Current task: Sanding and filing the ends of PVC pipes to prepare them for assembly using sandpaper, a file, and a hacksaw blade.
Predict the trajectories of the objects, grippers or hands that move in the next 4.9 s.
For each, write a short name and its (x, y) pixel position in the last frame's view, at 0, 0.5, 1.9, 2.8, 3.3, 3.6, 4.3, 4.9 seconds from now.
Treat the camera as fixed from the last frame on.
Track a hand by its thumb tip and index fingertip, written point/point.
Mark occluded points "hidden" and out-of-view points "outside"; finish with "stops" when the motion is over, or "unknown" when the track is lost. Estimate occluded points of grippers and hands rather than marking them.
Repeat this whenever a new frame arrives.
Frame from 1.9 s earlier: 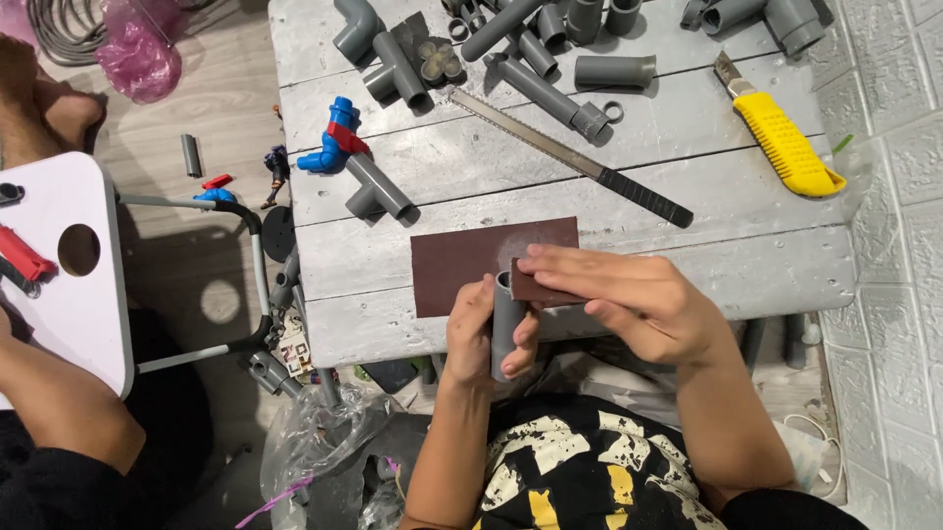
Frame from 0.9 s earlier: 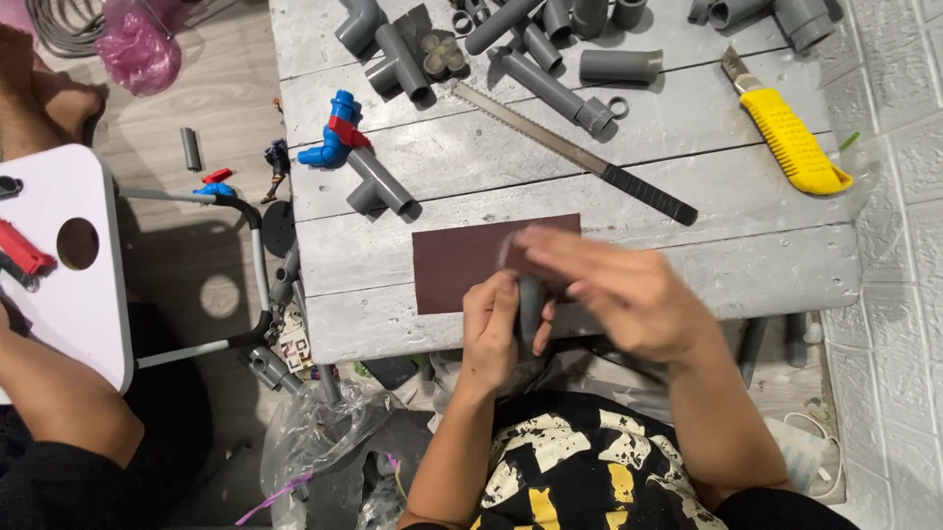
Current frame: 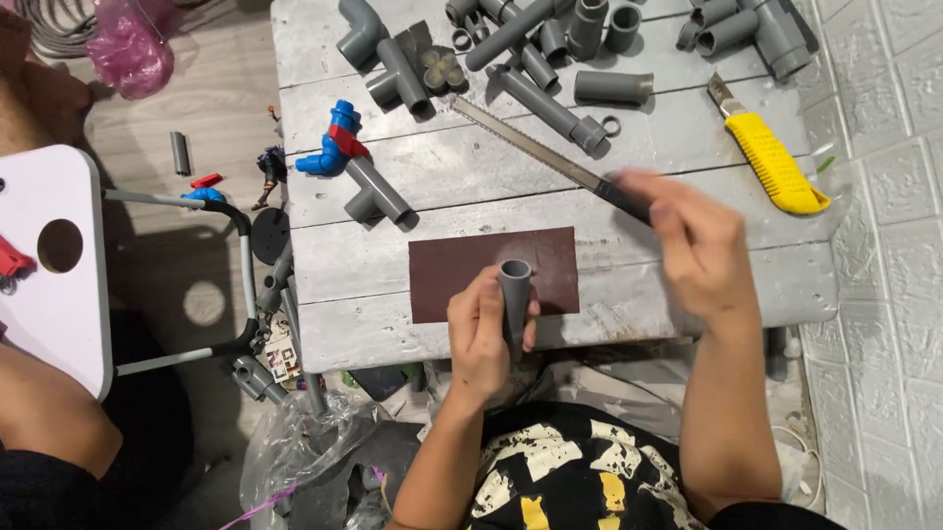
short gray PVC pipe: (514, 305) (519, 346) (567, 279) (549, 271) (552, 269) (549, 272) (562, 275) (540, 276)
small brown sandpaper piece: (590, 209) (677, 143) stops
left hand: (489, 277)/(536, 271) (500, 333)/(528, 284) (521, 300)/(486, 243) (521, 300)/(484, 243) (524, 302)/(487, 245) (524, 300)/(487, 245) stops
right hand: (661, 203)/(626, 183) (591, 305)/(575, 280) (545, 284)/(540, 262) (533, 279)/(527, 255) (539, 275)/(529, 253) (537, 277)/(527, 253) (546, 277)/(537, 256) (539, 277)/(518, 244)

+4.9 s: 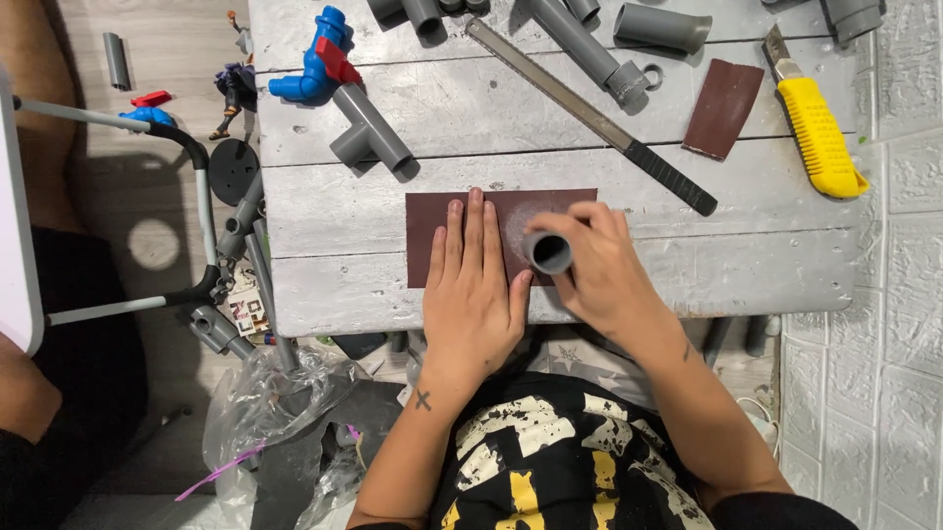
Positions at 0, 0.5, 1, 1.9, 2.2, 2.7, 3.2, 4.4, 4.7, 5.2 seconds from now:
short gray PVC pipe: (547, 250) (545, 244) (648, 296) (537, 229) outside outside outside (423, 264) (363, 250) (452, 212)
large brown sandpaper sheet: (502, 238) (502, 238) (502, 238) (502, 238) (502, 238) (502, 238) (502, 238) (422, 251) (367, 238) (345, 191)
hacksaw blade with black handle: (591, 116) (591, 116) (591, 116) (591, 116) (591, 116) (591, 116) (591, 116) (595, 122) (594, 152) (639, 151)
left hand: (529, 270)/(488, 205) (530, 270)/(490, 205) (530, 280)/(499, 194) (530, 219)/(564, 181) outside outside outside (435, 272)/(404, 238) (380, 262)/(343, 230) (475, 224)/(468, 173)
right hand: (544, 251)/(526, 213) (539, 248)/(525, 215) (608, 358)/(607, 270) (554, 275)/(515, 270) (604, 287)/(588, 310) (606, 298)/(597, 314) (598, 299)/(586, 318) (655, 191)/(663, 149) (660, 210)/(659, 169) (678, 210)/(678, 203)

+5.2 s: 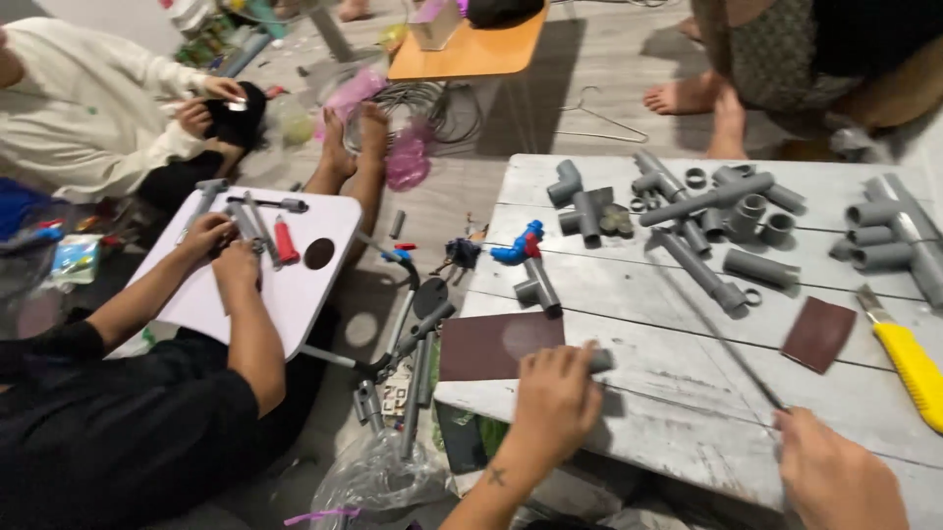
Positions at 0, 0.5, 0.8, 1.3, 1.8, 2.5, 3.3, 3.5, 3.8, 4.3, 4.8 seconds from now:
short gray PVC pipe: (575, 364) (619, 398) (620, 387) (634, 367) (637, 364) (634, 363) (640, 365) (638, 364) (634, 362) stops
hacksaw blade with black handle: (746, 368) (754, 401) (789, 393) (834, 377) (737, 433) (697, 416) (694, 415) (694, 416) (695, 421) (698, 424) (693, 437)
left hand: (591, 378)/(593, 338) (643, 424)/(653, 377) (651, 410)/(664, 371) (658, 383)/(662, 351) (660, 378)/(661, 351) (666, 374)/(659, 353) (661, 375)/(660, 353) (660, 375)/(660, 352) (657, 375)/(657, 352) (659, 375)/(651, 354) (659, 375)/(649, 353)
right hand: (791, 435)/(792, 429) (783, 472)/(783, 479) (797, 446)/(780, 474) (837, 439)/(798, 434) (719, 526)/(723, 507) (659, 490)/(665, 489) (650, 499)/(663, 473) (653, 503)/(663, 483) (653, 496)/(662, 488) (659, 487)/(664, 474) (658, 499)/(665, 488)

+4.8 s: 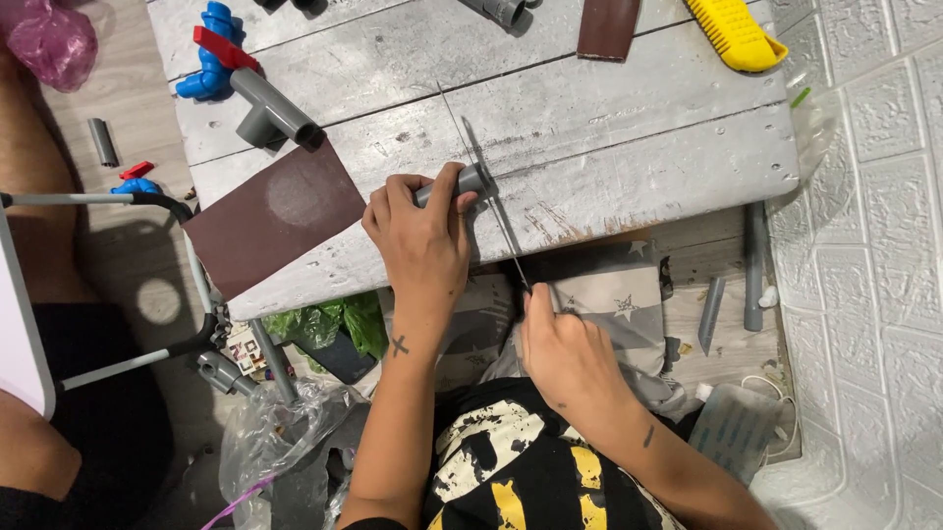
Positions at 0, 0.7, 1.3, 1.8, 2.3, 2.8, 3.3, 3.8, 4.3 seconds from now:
hacksaw blade with black handle: (508, 247) (513, 256) (530, 287) (539, 301) (531, 280) (497, 204) (490, 187) (514, 240) (551, 323)
right hand: (530, 310)/(539, 293) (534, 320)/(540, 305) (555, 366)/(565, 335) (562, 375)/(568, 366) (549, 344)/(557, 340) (515, 260)/(521, 246) (504, 248)/(517, 224) (533, 307)/(540, 289) (565, 387)/(571, 387)

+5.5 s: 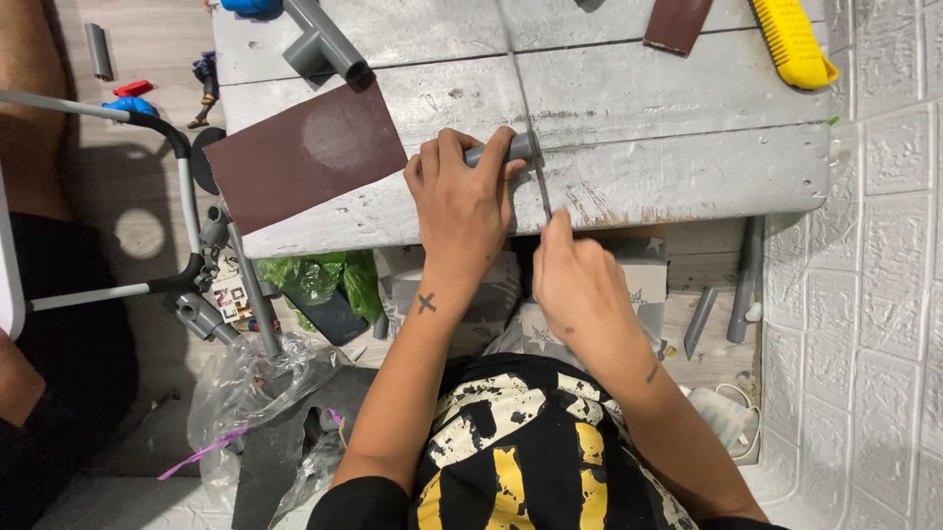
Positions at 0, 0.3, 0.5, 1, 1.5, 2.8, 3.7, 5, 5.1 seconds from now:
hacksaw blade with black handle: (538, 165) (553, 237) (565, 277) (570, 284) (566, 260) (543, 163) (572, 261) (537, 157) (543, 181)
right hand: (551, 234)/(560, 218) (562, 299)/(568, 284) (572, 338)/(580, 322) (571, 345)/(579, 333) (570, 322)/(580, 319) (553, 225)/(563, 223) (580, 324)/(589, 320) (549, 221)/(560, 219) (554, 242)/(565, 237)

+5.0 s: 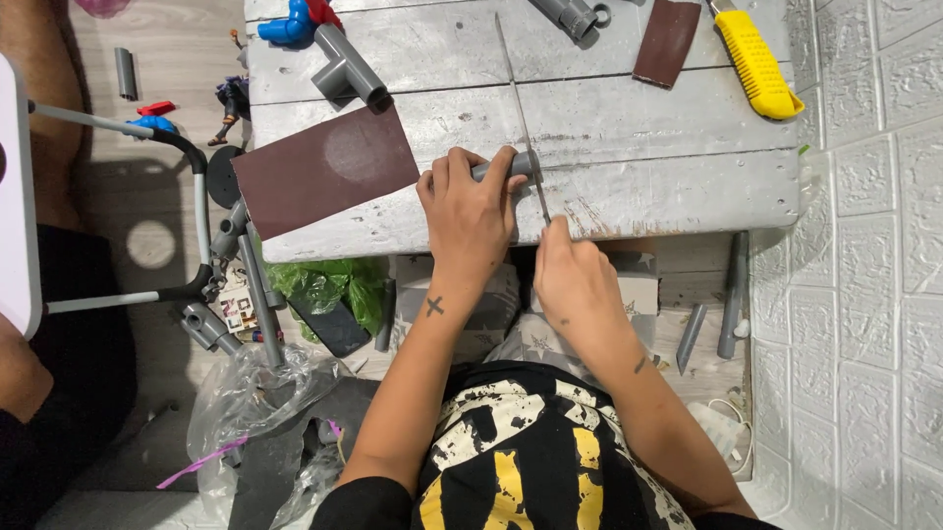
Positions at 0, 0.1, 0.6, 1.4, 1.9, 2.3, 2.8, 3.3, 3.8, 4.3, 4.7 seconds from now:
hacksaw blade with black handle: (536, 177) (541, 199) (568, 275) (545, 212) (542, 207) (536, 169) (545, 273) (530, 178) (544, 255) (532, 163) (552, 255)
right hand: (546, 235)/(555, 234) (551, 254)/(559, 250) (577, 330)/(581, 331) (557, 269)/(562, 264) (556, 262)/(558, 261) (544, 231)/(552, 234) (553, 345)/(567, 315) (543, 247)/(552, 232) (555, 314)/(557, 300) (542, 220)/(546, 221) (562, 305)/(568, 296)

